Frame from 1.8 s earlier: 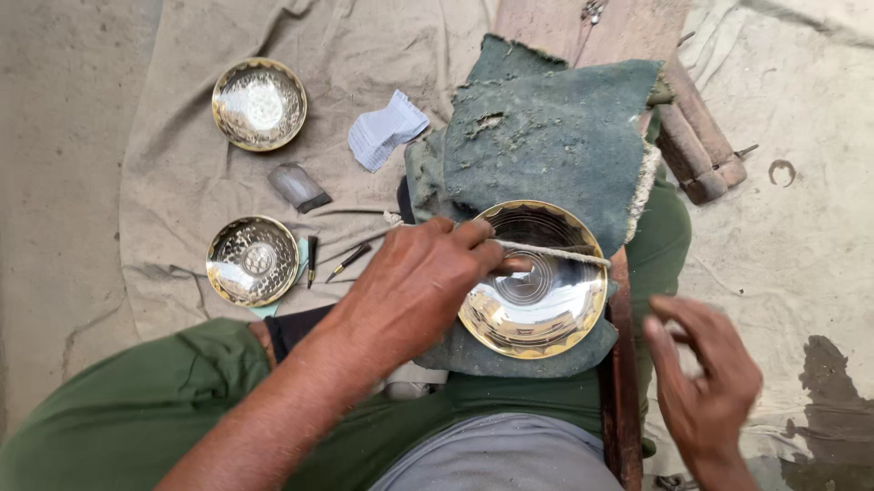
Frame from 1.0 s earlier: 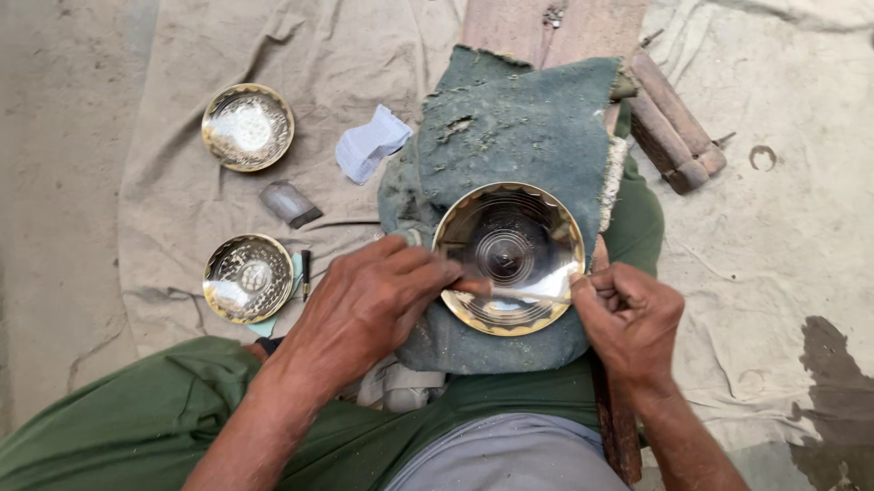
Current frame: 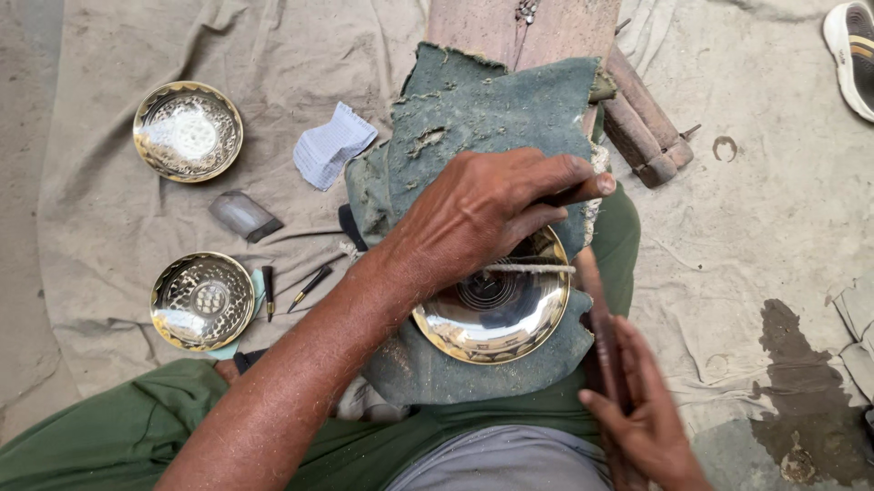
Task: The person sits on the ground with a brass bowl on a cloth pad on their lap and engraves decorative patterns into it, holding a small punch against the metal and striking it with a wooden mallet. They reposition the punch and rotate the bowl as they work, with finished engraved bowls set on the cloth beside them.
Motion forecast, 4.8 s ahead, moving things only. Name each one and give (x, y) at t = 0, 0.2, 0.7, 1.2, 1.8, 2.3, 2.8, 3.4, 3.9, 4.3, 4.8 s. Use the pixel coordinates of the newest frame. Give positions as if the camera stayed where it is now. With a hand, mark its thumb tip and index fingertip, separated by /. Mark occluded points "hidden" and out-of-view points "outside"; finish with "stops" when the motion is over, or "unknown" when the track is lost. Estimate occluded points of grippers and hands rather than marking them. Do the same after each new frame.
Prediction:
wooden mallet stick: (608, 361) (710, 328) (716, 299) (805, 371) (763, 402) (743, 309) (773, 281) (744, 312) (653, 296) (646, 304) (694, 342)
engraving punch: (574, 192) (589, 200) (609, 222) (616, 224) (538, 104) (562, 179) (589, 206) (590, 229) (587, 227) (588, 236) (587, 245)
left hand: (565, 221)/(593, 179) (566, 216)/(606, 179) (577, 210)/(632, 214) (588, 204)/(629, 211) (556, 136)/(584, 79) (543, 207)/(568, 164) (553, 194)/(608, 193) (576, 205)/(599, 214) (575, 215)/(586, 220) (594, 234)/(581, 224) (599, 254)/(543, 224)
right hand: (581, 393)/(622, 314) (668, 401)/(708, 304) (687, 379)/(760, 305) (709, 384)/(751, 372) (680, 384)/(737, 346) (657, 377)/(682, 323) (663, 349)/(705, 313) (644, 350)/(679, 327) (623, 350)/(656, 334) (609, 356)/(632, 336) (591, 366)/(619, 338)

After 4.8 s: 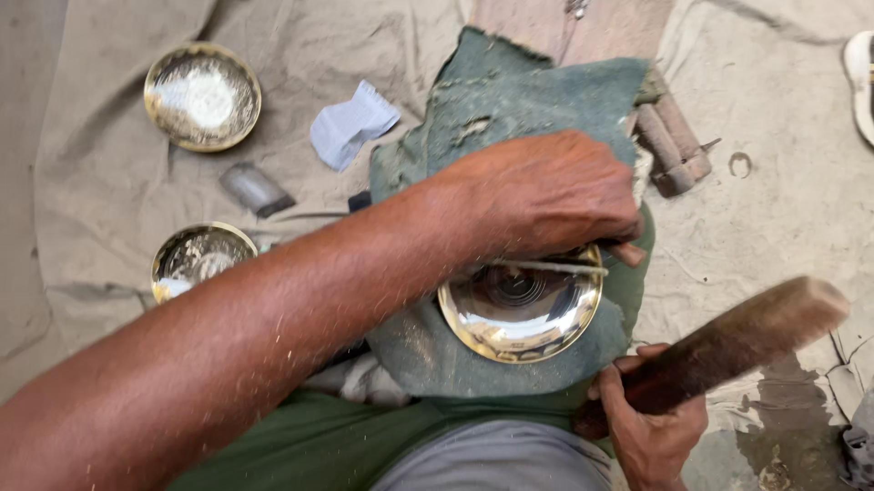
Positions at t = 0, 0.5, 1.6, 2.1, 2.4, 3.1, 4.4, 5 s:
wooden mallet stick: (717, 355) (645, 340) (761, 236) (678, 196) (657, 201) (617, 173) (823, 275) (711, 255)
engraving punch: (621, 251) (614, 256) (509, 155) (515, 171) (506, 181) (488, 204) (597, 186) (606, 202)
left hand: (634, 261)/(577, 226) (620, 264)/(561, 228) (534, 178)/(509, 151) (534, 185)/(519, 143) (535, 196)/(525, 174) (524, 194)/(502, 174) (556, 190)/(617, 158) (572, 186)/(609, 181)
right hand: (599, 370)/(630, 343) (593, 380)/(622, 354) (681, 329)/(725, 277) (765, 258)/(772, 163) (769, 261)/(762, 162) (779, 215)/(770, 116) (707, 314)/(734, 294) (678, 315)/(711, 282)

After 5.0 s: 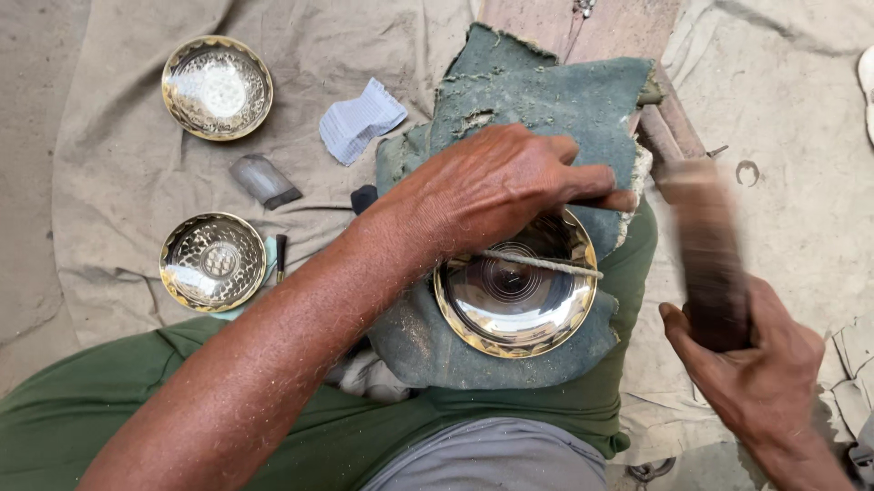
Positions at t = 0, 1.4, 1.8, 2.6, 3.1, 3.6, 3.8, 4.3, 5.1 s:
wooden mallet stick: (710, 259) (668, 296) (652, 307) (633, 331) (680, 347) (718, 322) (751, 286) (693, 222) (657, 241)
engraving punch: (604, 200) (601, 218) (597, 227) (589, 239) (585, 236) (567, 176) (535, 158) (561, 191) (572, 196)
left hand: (570, 184)/(607, 180) (612, 225)/(562, 210) (609, 233)/(553, 215) (598, 242)/(547, 219) (598, 247)/(532, 214) (553, 194)/(576, 168) (529, 187)/(536, 143) (546, 203)/(575, 174) (570, 195)/(550, 187)
right hand: (675, 318)/(709, 285) (612, 337)/(639, 320) (598, 348)/(624, 327) (587, 365)/(611, 356) (587, 360)/(611, 352) (651, 365)/(674, 335) (648, 351)/(683, 314) (672, 308)/(707, 279) (630, 312)/(663, 288)

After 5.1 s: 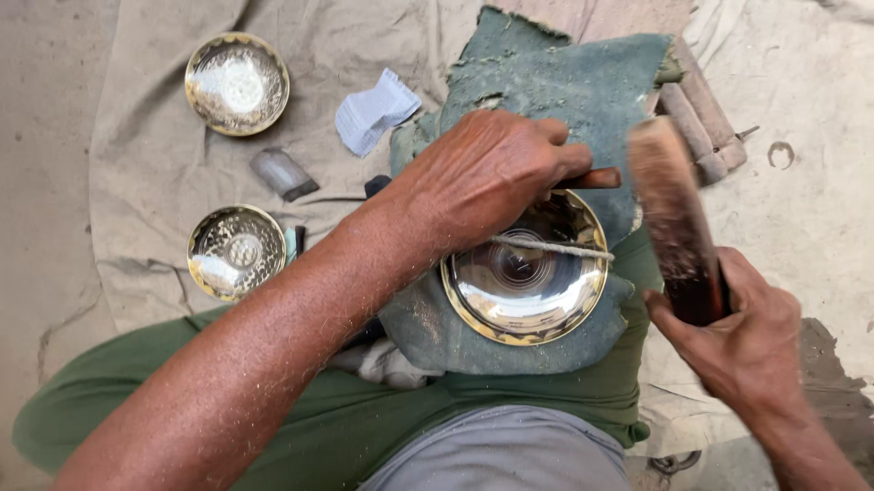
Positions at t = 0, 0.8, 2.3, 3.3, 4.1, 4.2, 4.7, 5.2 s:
wooden mallet stick: (679, 225) (727, 294) (705, 324) (614, 326) (712, 183) (681, 199) (699, 198) (726, 211)
engraving punch: (584, 179) (597, 206) (592, 206) (586, 221) (528, 146) (550, 172) (553, 163) (564, 171)
left hand: (583, 177)/(563, 170) (591, 210)/(540, 202) (603, 211)/(563, 195) (590, 218)/(550, 203) (526, 179)/(541, 126) (533, 185)/(542, 157) (538, 179)/(538, 154) (542, 177)/(545, 162)
right hand: (650, 298)/(685, 273) (625, 330)/(652, 300) (656, 364)/(663, 315) (598, 366)/(604, 315) (685, 273)/(712, 194) (684, 269)/(701, 190) (681, 284)/(711, 218) (661, 295)/(702, 236)

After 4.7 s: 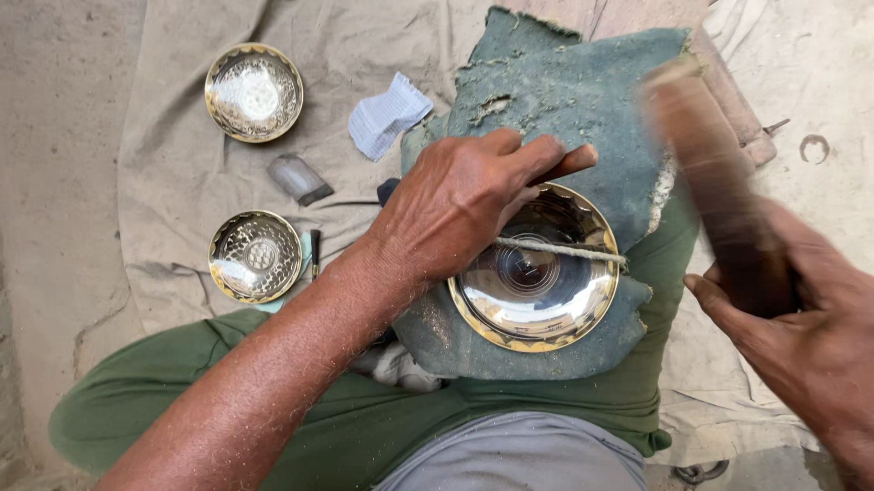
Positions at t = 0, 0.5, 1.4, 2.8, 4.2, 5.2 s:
wooden mallet stick: (720, 198) (749, 213) (657, 311) (732, 342) (657, 215) (684, 194)
engraving punch: (563, 165) (575, 173) (582, 225) (579, 228) (519, 186) (531, 175)
left hand: (548, 182)/(547, 156) (552, 180)/(555, 164) (583, 218)/(553, 213) (588, 228)/(542, 216) (511, 207)/(514, 175) (515, 203)/(524, 165)
right hand: (701, 287)/(733, 219) (681, 299)/(723, 238) (619, 373)/(661, 311) (632, 386)/(671, 346) (713, 277)/(716, 179) (682, 269)/(704, 205)

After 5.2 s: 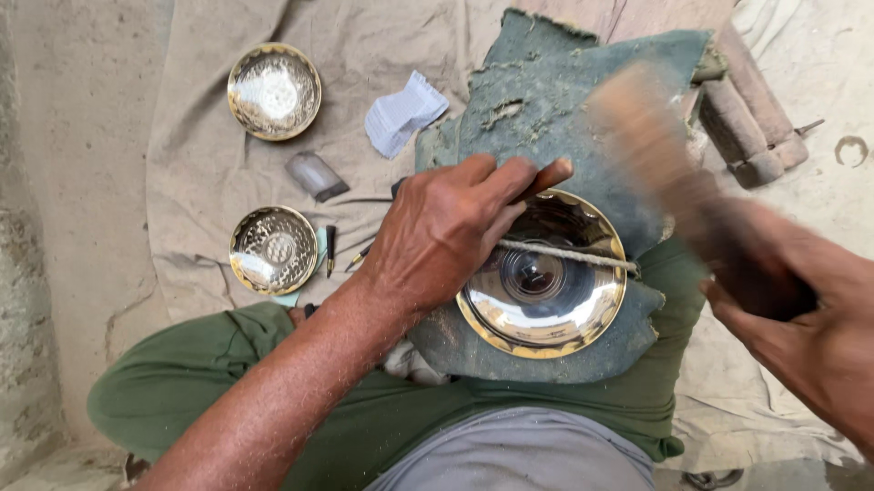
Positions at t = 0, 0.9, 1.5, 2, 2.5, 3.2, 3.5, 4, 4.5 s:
wooden mallet stick: (699, 202) (676, 234) (657, 355) (649, 414) (649, 414) (663, 374) (801, 342) (783, 205) (750, 172)
engraving punch: (541, 180) (560, 196) (477, 251) (473, 336) (452, 306) (576, 199) (613, 163) (545, 148) (556, 165)
white holding cord: (552, 251) (552, 251) (549, 255) (546, 291) (541, 299) (579, 263) stops
left hand: (525, 208)/(534, 170) (553, 202)/(531, 198) (463, 262)/(477, 223) (504, 342)/(482, 291) (492, 303)/(472, 264) (559, 219)/(572, 188) (606, 191)/(635, 138) (580, 165)/(551, 134) (584, 173)/(563, 136)
right hand: (698, 278)/(722, 212) (683, 313)/(708, 249) (665, 382)/(689, 344) (601, 224)/(609, 224) (622, 312)/(635, 298) (625, 383)/(670, 306) (701, 395)/(734, 321) (837, 285)/(873, 176) outside

